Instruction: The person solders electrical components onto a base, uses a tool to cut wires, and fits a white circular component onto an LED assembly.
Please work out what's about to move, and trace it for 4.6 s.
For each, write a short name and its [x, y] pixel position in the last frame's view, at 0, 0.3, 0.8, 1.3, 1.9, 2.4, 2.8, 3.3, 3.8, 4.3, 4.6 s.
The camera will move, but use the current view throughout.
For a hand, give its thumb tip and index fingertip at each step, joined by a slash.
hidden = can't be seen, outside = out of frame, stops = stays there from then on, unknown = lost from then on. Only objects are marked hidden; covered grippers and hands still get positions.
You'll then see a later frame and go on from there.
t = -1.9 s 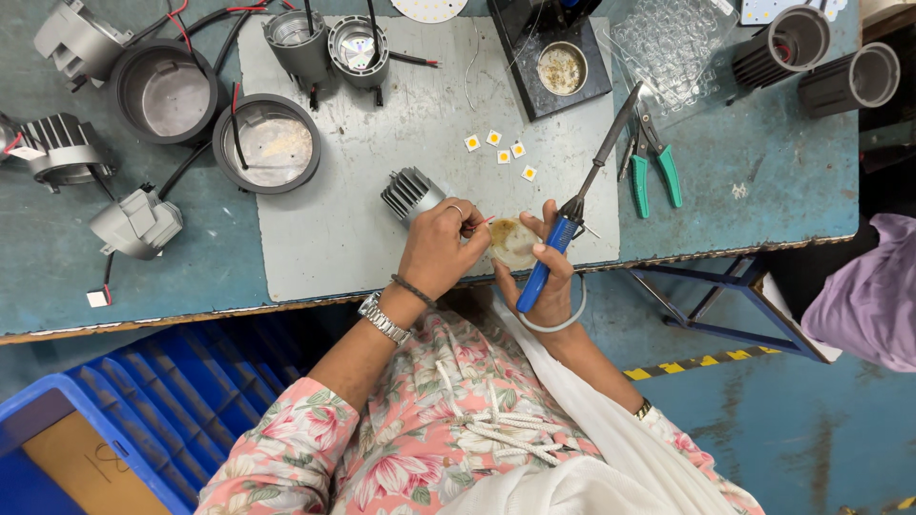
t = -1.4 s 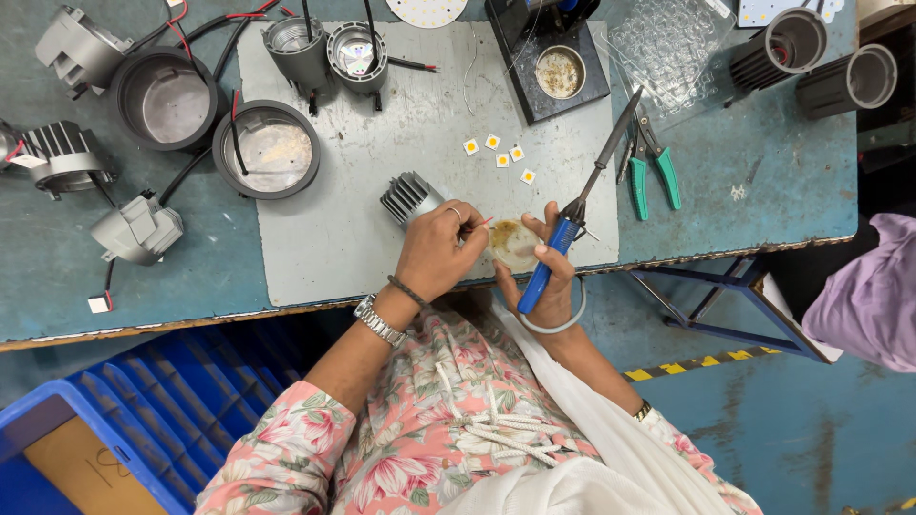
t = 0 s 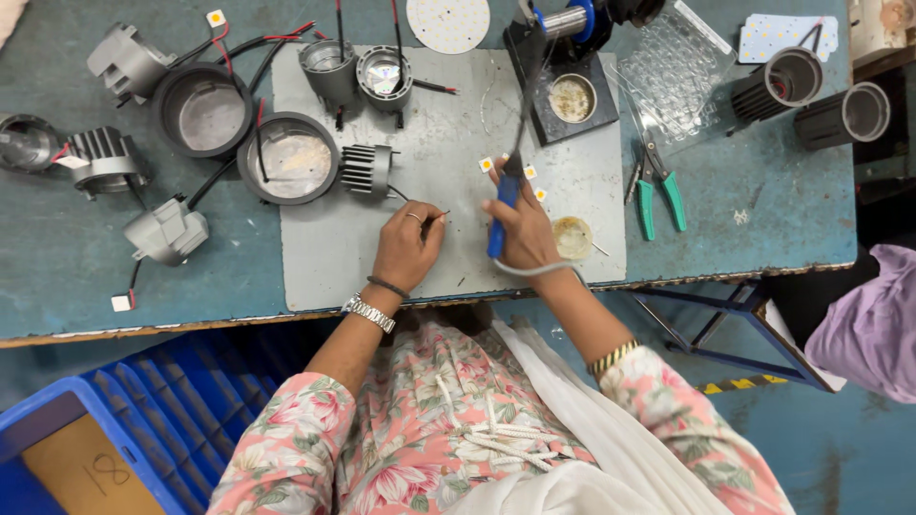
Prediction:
blue soldering iron: [511, 172] [497, 158] [511, 189] [502, 185] [546, 230] [573, 265] [549, 260] [536, 266] stops
finned silver heat sink with wire: [368, 169] [367, 172] [372, 179] [404, 160] [388, 176] stops
white and yellow LED chip: [487, 164] [479, 183] [466, 216] [462, 221] [466, 225] stops
left hand: [440, 220]/[436, 217] [439, 221]/[438, 217] [446, 239]/[441, 233] [458, 240]/[453, 229] [458, 241]/[461, 225] [459, 240]/[462, 224] [460, 242]/[462, 224] [459, 244]/[459, 231] [458, 244]/[461, 230] stops
right hand: [495, 215]/[492, 203] [489, 213]/[478, 193] [485, 234]/[492, 226] [475, 231]/[484, 218] [540, 256]/[552, 237] [601, 270]/[602, 260] [572, 264]/[573, 256] [552, 271]/[553, 262] stops

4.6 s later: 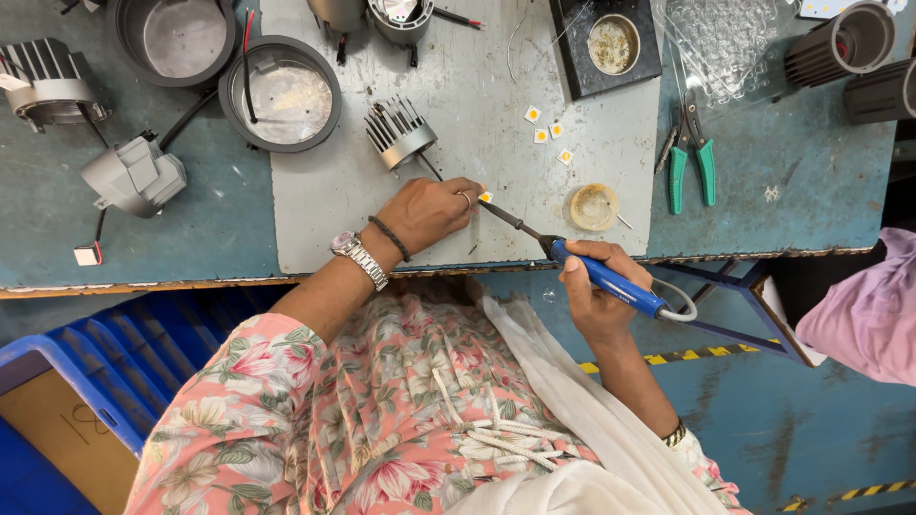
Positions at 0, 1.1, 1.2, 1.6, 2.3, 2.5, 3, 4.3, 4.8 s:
blue soldering iron: [554, 249] [554, 248] [553, 248] [553, 249] [554, 246] [558, 248] [558, 248] [569, 205] [513, 168]
right hand: [573, 257]/[573, 247] [573, 256]/[571, 247] [571, 256]/[569, 246] [570, 255]/[570, 247] [572, 253]/[571, 245] [575, 255]/[576, 247] [577, 255]/[576, 246] [546, 249]/[552, 229] [496, 215]/[495, 198]

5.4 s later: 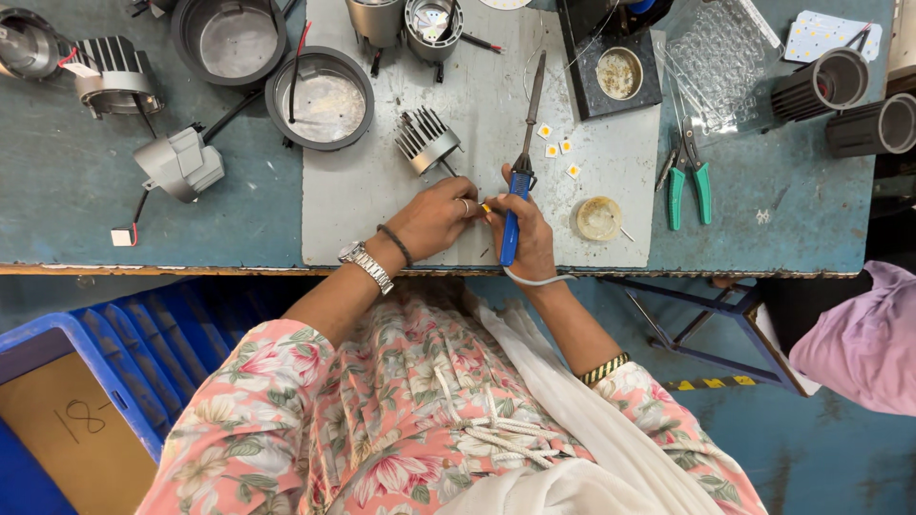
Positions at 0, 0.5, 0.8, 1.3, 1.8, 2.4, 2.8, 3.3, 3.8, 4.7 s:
blue soldering iron: [521, 172] [521, 172] [520, 170] [518, 171] [554, 212] [596, 257] [561, 251] stops
right hand: [490, 214]/[503, 198] [492, 214]/[503, 200] [494, 212]/[502, 197] [489, 214]/[503, 194] [530, 240]/[541, 217] [614, 269]/[619, 254] [576, 258]/[579, 246] [564, 258]/[567, 247] stops

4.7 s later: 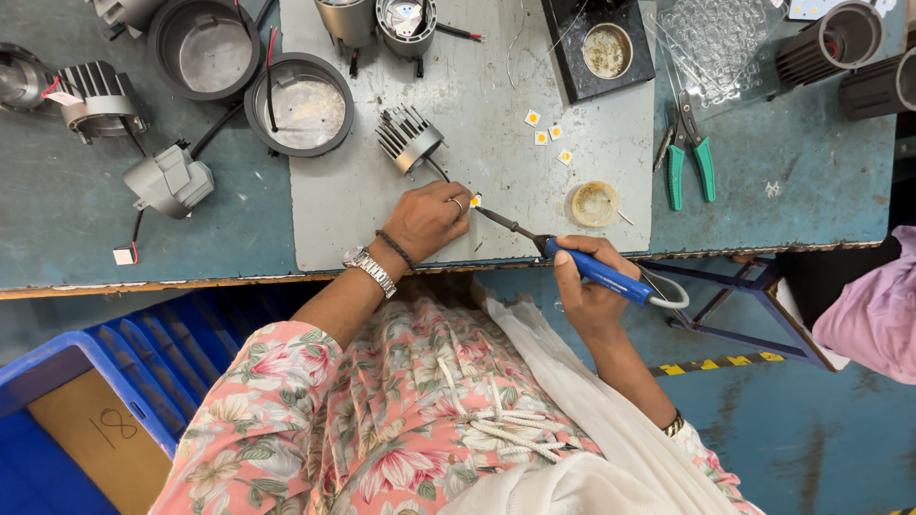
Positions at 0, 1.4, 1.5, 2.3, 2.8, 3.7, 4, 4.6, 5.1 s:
blue soldering iron: [548, 246] [751, 15] [727, 2] [730, 0] [730, 0] [730, 0] [730, 0] hidden hidden
small round flux container: [594, 205] [594, 205] [594, 205] [620, 242] [590, 225] [590, 225] [590, 225] [590, 225] hidden
finned silver heat sink with wire: [408, 139] [416, 134] [414, 135] [407, 153] [402, 164] stops
left hand: [464, 218]/[467, 205] [464, 217]/[461, 209] [459, 220]/[460, 208] [475, 198]/[476, 184] [467, 225]/[473, 204] [348, 343]/[353, 321] [338, 381]/[341, 360] outside outside
right hand: [561, 253]/[564, 241] [753, 32]/[763, 20] [723, 23]/[738, 6] [624, 252]/[611, 234] [551, 283]/[542, 265] [490, 302]/[480, 279] [474, 313]/[463, 289] [485, 385]/[462, 390] outside

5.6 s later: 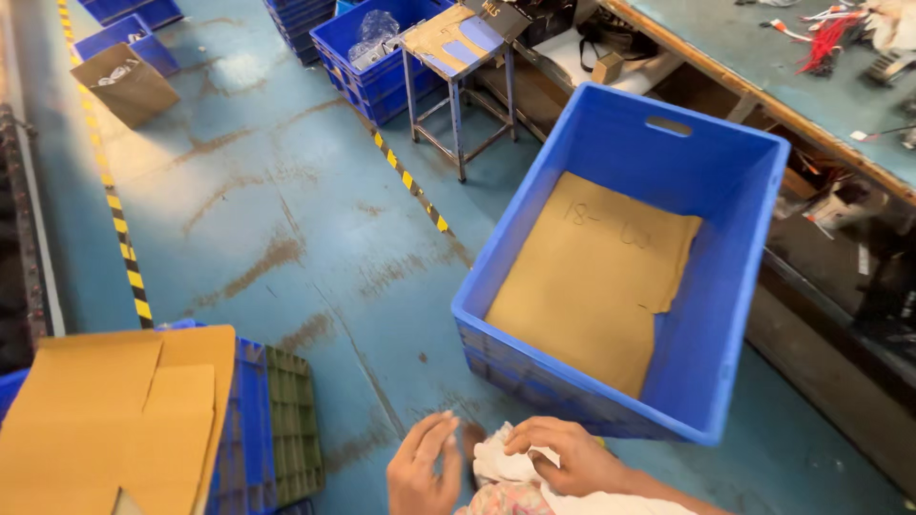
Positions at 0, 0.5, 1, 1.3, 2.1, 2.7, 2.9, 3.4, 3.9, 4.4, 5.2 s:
left hand: [449, 435]/[451, 420] [357, 338]/[361, 328] [317, 164]/[322, 162] [359, 106]/[363, 106] outside outside outside outside outside outside outside
right hand: [541, 460]/[516, 453] [443, 289]/[428, 272] [436, 243]/[434, 227] [467, 187]/[464, 176] outside [604, 51]/[608, 42] [609, 46]/[613, 40] [608, 32]/[613, 34] [609, 40]/[610, 38] [600, 39]/[606, 36] [604, 47]/[607, 45]

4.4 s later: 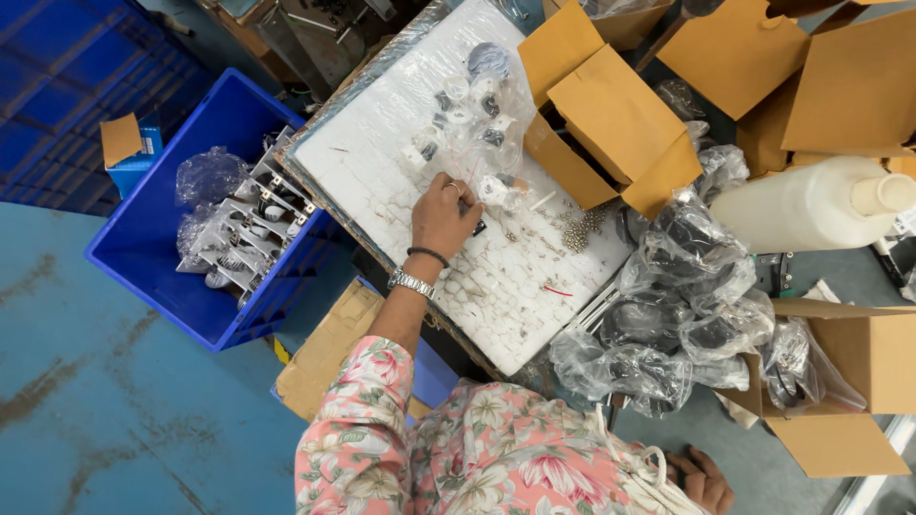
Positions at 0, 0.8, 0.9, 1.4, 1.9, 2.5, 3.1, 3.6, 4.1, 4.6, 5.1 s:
clear bag with white round component: [494, 189] [489, 200] [493, 206] [565, 249] [636, 281] [652, 315] [628, 298] [649, 309] [609, 323] [588, 326] [594, 327]
left hand: [481, 206]/[468, 208] [470, 212]/[459, 206] [476, 222]/[463, 186] [537, 248]/[509, 228] [589, 279]/[576, 241] [598, 311]/[596, 274] [576, 310]/[581, 240] [580, 302]/[587, 243] [567, 271]/[558, 273] [559, 300]/[560, 284] [576, 302]/[550, 307]
right hand: [665, 450]/[676, 447] [667, 458]/[675, 454] [665, 463]/[672, 458] [663, 476]/[668, 472] [656, 477]/[660, 474] [704, 450]/[705, 442] [622, 295]/[630, 272] [636, 296]/[641, 289] [588, 312]/[608, 291] [579, 301]/[577, 291] [578, 292]/[579, 282]

